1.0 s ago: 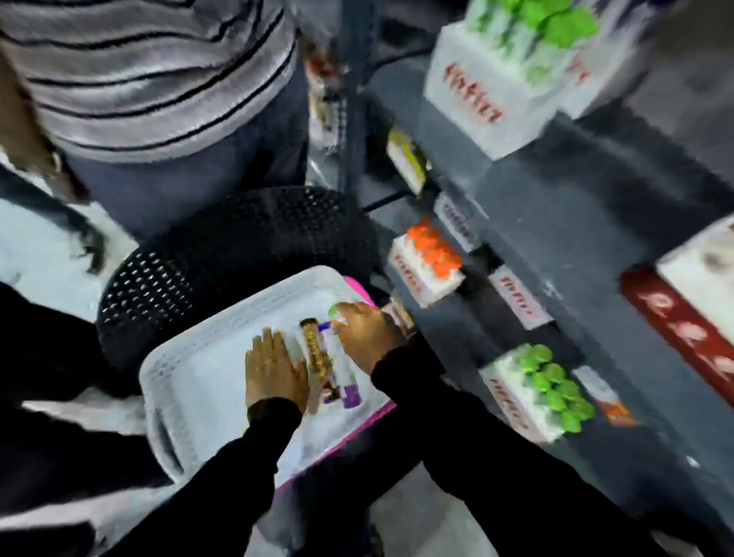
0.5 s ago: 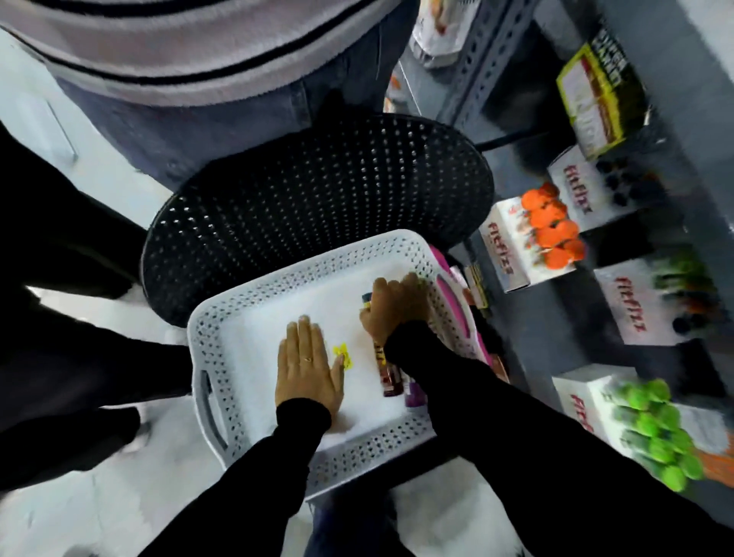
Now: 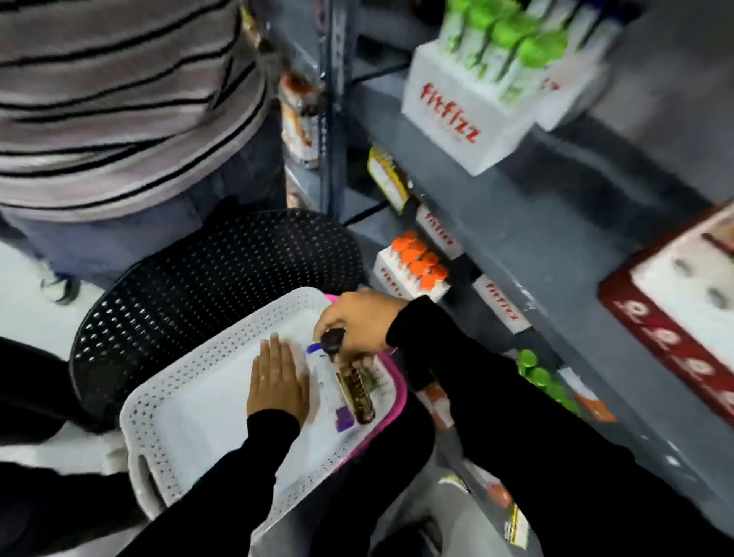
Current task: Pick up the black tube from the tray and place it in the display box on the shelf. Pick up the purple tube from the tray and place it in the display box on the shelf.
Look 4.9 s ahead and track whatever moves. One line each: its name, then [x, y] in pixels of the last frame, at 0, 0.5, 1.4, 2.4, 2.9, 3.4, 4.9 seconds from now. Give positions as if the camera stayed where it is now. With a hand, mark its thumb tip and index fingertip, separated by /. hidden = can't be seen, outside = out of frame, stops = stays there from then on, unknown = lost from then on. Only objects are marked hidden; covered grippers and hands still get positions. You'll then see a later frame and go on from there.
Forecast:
black-capped gold tube: [350, 379] [684, 363] outside outside outside outside outside
purple-capped white tube: [330, 388] [330, 388] hidden hidden hidden hidden [358, 359]
left hand: [305, 361]/[280, 356] [578, 284]/[553, 221] [594, 309]/[576, 263] [612, 329]/[587, 281] [615, 329]/[589, 282] [616, 328]/[588, 283] [315, 373]/[286, 364]
right hand: [338, 348]/[323, 344] [666, 299]/[710, 300] outside outside outside outside [352, 346]/[373, 339]

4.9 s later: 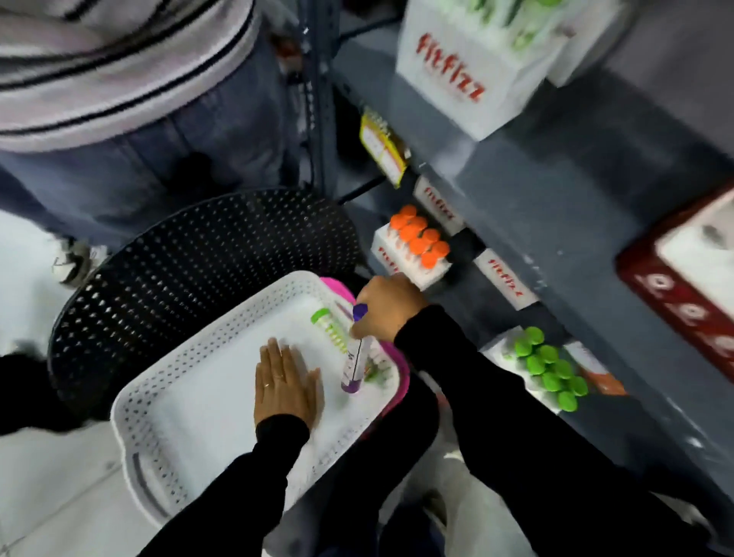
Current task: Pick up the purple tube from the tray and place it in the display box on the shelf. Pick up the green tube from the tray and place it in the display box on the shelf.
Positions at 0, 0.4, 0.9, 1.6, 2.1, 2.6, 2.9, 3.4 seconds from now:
purple-capped white tube: [357, 348] [626, 265] outside outside outside outside hidden hidden
green-capped tube: [339, 340] [339, 340] [339, 340] [339, 340] [339, 340] [339, 340] [334, 319] [368, 365]
left hand: [312, 363]/[282, 355] [533, 236]/[502, 192] [603, 282]/[584, 230] [606, 280]/[587, 229] [609, 279]/[587, 226] [338, 356]/[311, 354] [301, 391]/[271, 373] [299, 391]/[272, 383]
right hand: [350, 335]/[372, 328] [673, 237]/[700, 243] outside outside outside [375, 301]/[370, 302] [327, 324]/[332, 307] [323, 345]/[330, 326]

